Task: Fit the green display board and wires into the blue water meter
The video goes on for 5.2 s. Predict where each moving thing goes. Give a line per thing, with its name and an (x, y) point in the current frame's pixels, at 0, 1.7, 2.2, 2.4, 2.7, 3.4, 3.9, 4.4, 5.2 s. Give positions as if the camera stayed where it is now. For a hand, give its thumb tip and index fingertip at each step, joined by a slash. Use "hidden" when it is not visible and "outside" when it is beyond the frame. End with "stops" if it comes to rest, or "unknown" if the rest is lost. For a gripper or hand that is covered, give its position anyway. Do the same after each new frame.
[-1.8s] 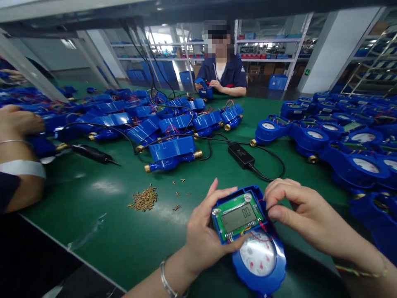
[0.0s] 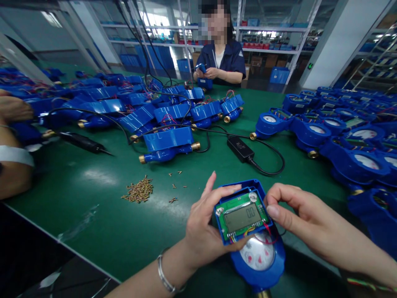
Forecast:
green display board in blue tray: (241, 218) (238, 235) (237, 229) (237, 227) (237, 224) (229, 206) (230, 206) (224, 194) (230, 188)
blue water meter: (256, 244) (248, 210) (250, 232) (250, 241) (252, 256) (256, 240) (254, 238) (250, 233) (245, 236)
left hand: (252, 234)/(238, 190) (247, 250)/(231, 208) (248, 210)/(246, 201) unknown

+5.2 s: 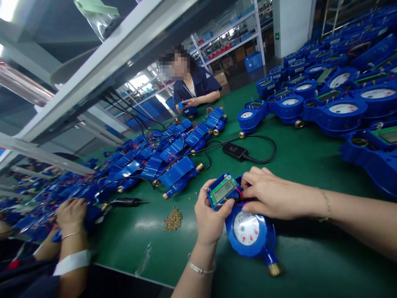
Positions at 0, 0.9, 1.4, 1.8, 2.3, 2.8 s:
blue water meter: (246, 222) (247, 218) (246, 221) (249, 224) (249, 226) (250, 232)
left hand: (235, 200)/(218, 181) (232, 198)/(215, 171) (234, 205)/(223, 170) (235, 206)/(226, 171) (232, 208)/(233, 177) (234, 211)/(233, 178)
right hand: (242, 207)/(248, 206) (233, 201)/(241, 197) (239, 211)/(228, 205) (241, 212)/(224, 200) (242, 215)/(226, 209) (244, 219)/(228, 211)

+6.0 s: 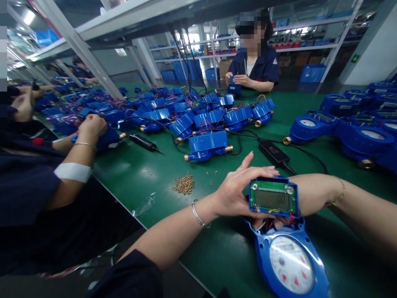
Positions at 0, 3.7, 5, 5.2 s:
green display board in blue tray: (273, 199) (275, 209) (284, 193) (282, 196)
blue water meter: hidden (282, 238) (298, 226) (298, 230)
left hand: (278, 226)/(278, 178) (291, 249)/(273, 195) (293, 221)/(284, 177) (291, 225)/(280, 180)

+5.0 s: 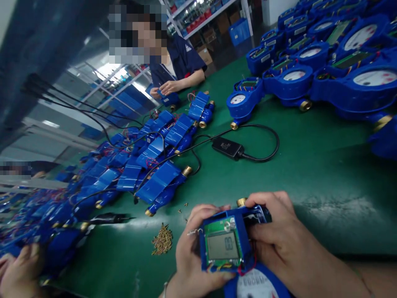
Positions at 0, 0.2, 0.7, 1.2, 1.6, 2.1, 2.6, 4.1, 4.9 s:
green display board in blue tray: (223, 243) (225, 245) (229, 241) (233, 243) (234, 246) (236, 246) (238, 246) (243, 244) (240, 243)
blue water meter: (253, 277) (255, 281) (257, 282) outside outside outside outside (261, 296) outside
left hand: (240, 285)/(220, 216) (242, 288)/(221, 218) (245, 278)/(223, 216) (249, 276)/(225, 219) (253, 271)/(226, 222) (253, 268)/(225, 224) (255, 268)/(225, 225) (257, 264)/(230, 224) (255, 262)/(230, 226)
right hand: (250, 237)/(245, 254) (252, 238)/(246, 255) (252, 236)/(250, 253) (272, 273)/(256, 243) (268, 263)/(256, 248) (279, 262)/(274, 269) (268, 250)/(258, 241) (269, 239)/(272, 242) (269, 252)/(264, 242)

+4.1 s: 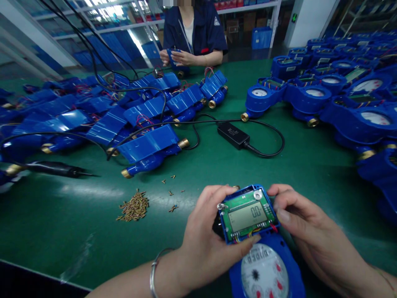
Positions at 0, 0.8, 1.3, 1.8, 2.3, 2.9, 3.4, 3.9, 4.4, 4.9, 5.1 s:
green display board in blue tray: (247, 215) (245, 214) (245, 215) (246, 214) (247, 210) (241, 211) (238, 210) (240, 209) (243, 213) (246, 210) (245, 203)
left hand: (257, 236)/(240, 194) (256, 234)/(242, 195) (257, 233)/(241, 195) (254, 232)/(243, 196) (254, 227)/(243, 193) (252, 224)/(235, 190) (248, 223)/(232, 190) (251, 225)/(235, 192) (252, 229)/(237, 194) (255, 228)/(240, 191) (254, 223)/(238, 187)
right hand: (277, 213)/(275, 219) (273, 225)/(268, 217) (275, 223)/(270, 215) (270, 225)/(269, 227) (272, 216)/(272, 209) (270, 215)/(256, 214) (263, 221)/(253, 218) (266, 222)/(251, 204) (276, 219)/(267, 209) (273, 219)/(268, 217) (272, 215)/(265, 215)

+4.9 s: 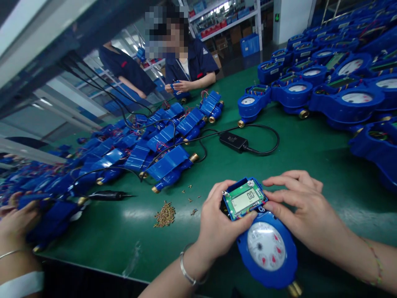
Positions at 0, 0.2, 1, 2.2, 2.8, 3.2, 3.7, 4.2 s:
right hand: (266, 202)/(262, 201) (263, 198)/(258, 200) (278, 219)/(262, 196) (254, 234)/(249, 219) (273, 224)/(265, 215) (269, 209)/(265, 200) (268, 204)/(264, 203) (277, 208)/(269, 203)

